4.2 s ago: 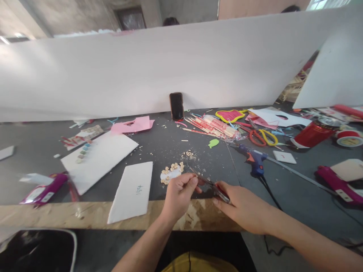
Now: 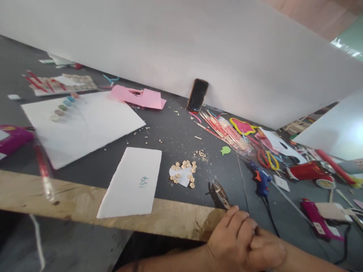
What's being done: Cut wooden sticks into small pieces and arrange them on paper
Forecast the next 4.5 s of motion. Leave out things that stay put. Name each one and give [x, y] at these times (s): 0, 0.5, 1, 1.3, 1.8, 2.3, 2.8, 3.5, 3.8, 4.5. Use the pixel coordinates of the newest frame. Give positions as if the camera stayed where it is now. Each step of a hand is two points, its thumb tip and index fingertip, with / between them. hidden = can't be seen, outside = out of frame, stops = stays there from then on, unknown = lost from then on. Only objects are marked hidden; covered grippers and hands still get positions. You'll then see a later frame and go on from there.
pruning shears with red and white handles: [225, 202] [226, 204] [236, 210] [259, 199] [257, 204] [253, 206] [259, 204] [257, 204] [247, 212] [239, 214]
left hand: outside/[276, 246] [261, 258]/[275, 244] outside/[277, 251] [221, 178]/[223, 171] [222, 168]/[220, 170] [204, 154]/[203, 158] [205, 176]/[201, 176] [224, 182]/[223, 186] [223, 185]/[227, 186] [215, 184]/[220, 175]

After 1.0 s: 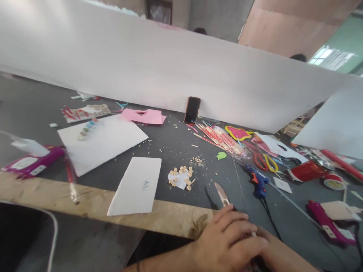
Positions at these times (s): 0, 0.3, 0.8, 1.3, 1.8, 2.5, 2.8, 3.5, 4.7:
pruning shears with red and white handles: [227, 206] [254, 197] [252, 202] [248, 204] [254, 202] [249, 201] [240, 209] [232, 210] [235, 224]
short wooden stick piece: hidden hidden hidden hidden hidden [217, 184] [216, 183] [212, 184] [219, 194]
left hand: [259, 267]/[262, 237] [212, 177]/[214, 171] [216, 170]/[215, 173] [199, 158]/[198, 162] [199, 178]/[196, 178] [214, 180]/[215, 184] [213, 183]/[218, 184] [207, 183]/[211, 175] [215, 195]/[216, 195]
right hand: [244, 227]/[238, 226] [252, 205]/[255, 200] [249, 208]/[248, 204] [248, 212]/[247, 204] [251, 207]/[255, 202] [250, 211]/[254, 218] [245, 217]/[240, 214] [237, 221]/[237, 224] [241, 240]/[239, 211]

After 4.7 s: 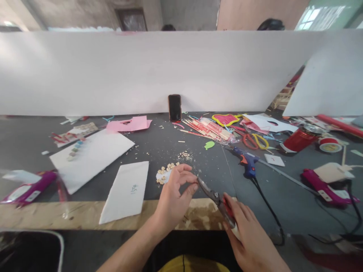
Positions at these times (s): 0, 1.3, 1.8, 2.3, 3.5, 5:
pruning shears with red and white handles: [222, 207] [210, 183] [210, 183] [215, 176] [202, 161] [201, 160]
short wooden stick piece: [198, 181] [196, 179] [195, 179] hidden [182, 144] [183, 151]
left hand: [194, 183]/[195, 182] [255, 212]/[247, 175] [245, 196]/[244, 176] [194, 168]/[192, 156] [183, 146]/[183, 153] [181, 152]/[183, 152]

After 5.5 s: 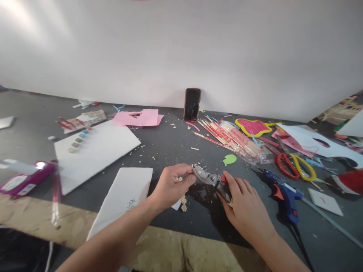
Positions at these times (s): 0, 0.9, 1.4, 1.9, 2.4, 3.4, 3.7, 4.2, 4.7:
right hand: [222, 193]/[223, 173] [225, 192]/[222, 172] [228, 196]/[223, 179] [228, 194]/[223, 172] [230, 199]/[223, 181] [229, 201]/[221, 180] [228, 196]/[223, 175] [229, 197]/[222, 174] [230, 199]/[222, 178]

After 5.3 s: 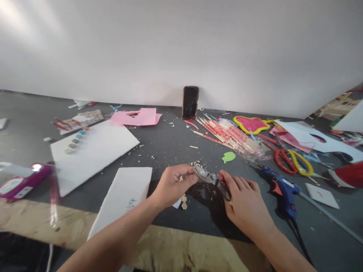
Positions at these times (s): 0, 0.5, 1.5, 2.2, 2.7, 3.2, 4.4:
right hand: [228, 194]/[221, 172] [229, 194]/[222, 174] [228, 194]/[221, 174] [230, 192]/[222, 169] [229, 198]/[219, 176] [229, 191]/[221, 171] [224, 184]/[225, 171]

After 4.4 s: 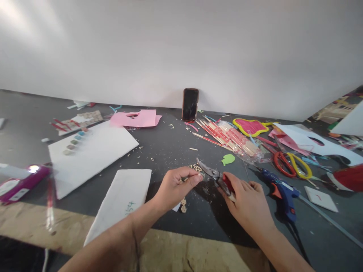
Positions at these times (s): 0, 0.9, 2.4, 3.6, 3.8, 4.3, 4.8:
pruning shears with red and white handles: [221, 181] [236, 192] [236, 192] [264, 209] [282, 237] [262, 259] [249, 256]
left hand: [200, 176]/[201, 181] [183, 160]/[189, 169] [209, 234]/[212, 241] [218, 248]/[209, 244] [219, 239]/[213, 235] [220, 241]/[219, 236] [218, 232]/[210, 212]
right hand: [223, 187]/[224, 174] [216, 153]/[214, 146] [217, 234]/[217, 239] [271, 212]/[261, 214] [287, 262]/[274, 236] outside/[252, 253] outside/[245, 260]

